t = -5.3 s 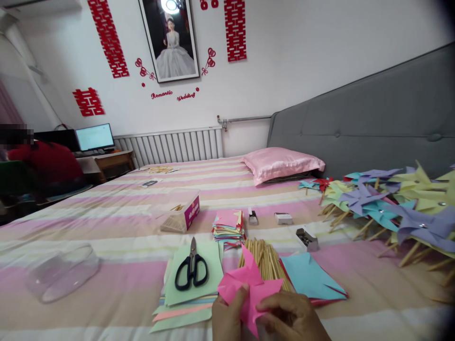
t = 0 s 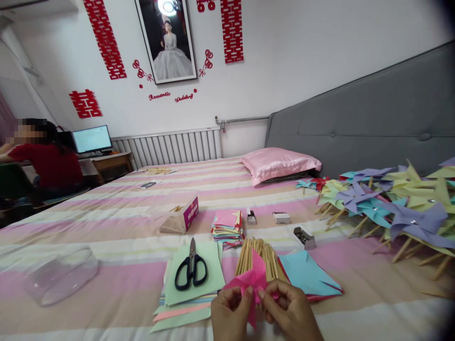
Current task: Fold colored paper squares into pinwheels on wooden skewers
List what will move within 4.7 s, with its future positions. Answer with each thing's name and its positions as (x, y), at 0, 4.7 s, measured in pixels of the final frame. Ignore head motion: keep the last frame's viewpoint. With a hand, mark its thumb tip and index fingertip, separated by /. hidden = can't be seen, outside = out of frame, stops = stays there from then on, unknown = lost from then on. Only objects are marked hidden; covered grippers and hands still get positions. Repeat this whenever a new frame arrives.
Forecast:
pink paper pinwheel: (252, 287) (234, 278)
left hand: (255, 287)/(254, 297) (231, 281)/(233, 287)
right hand: (257, 290)/(265, 306) (295, 240)/(287, 241)

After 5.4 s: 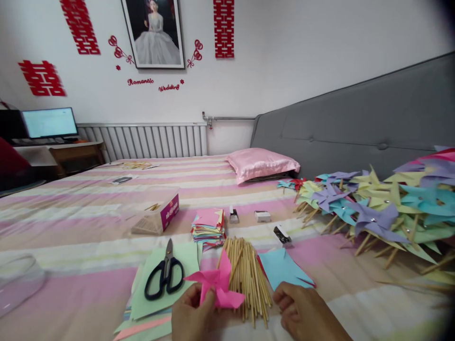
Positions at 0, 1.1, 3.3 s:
pink paper pinwheel: (215, 285) (219, 285) (231, 297)
small metal thumbtack: hidden (275, 311) (234, 308)
left hand: (217, 287)/(216, 294) (221, 288)/(218, 294) (237, 303)/(233, 310)
right hand: (293, 319)/(276, 310) (284, 306)/(276, 310) (239, 307)/(238, 317)

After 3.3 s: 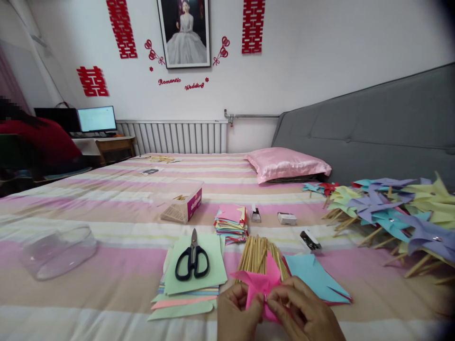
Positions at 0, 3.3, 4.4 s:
pink paper pinwheel: (262, 287) (274, 298) (327, 248)
left hand: (268, 294)/(263, 300) (273, 304)/(270, 309) (251, 272)/(256, 285)

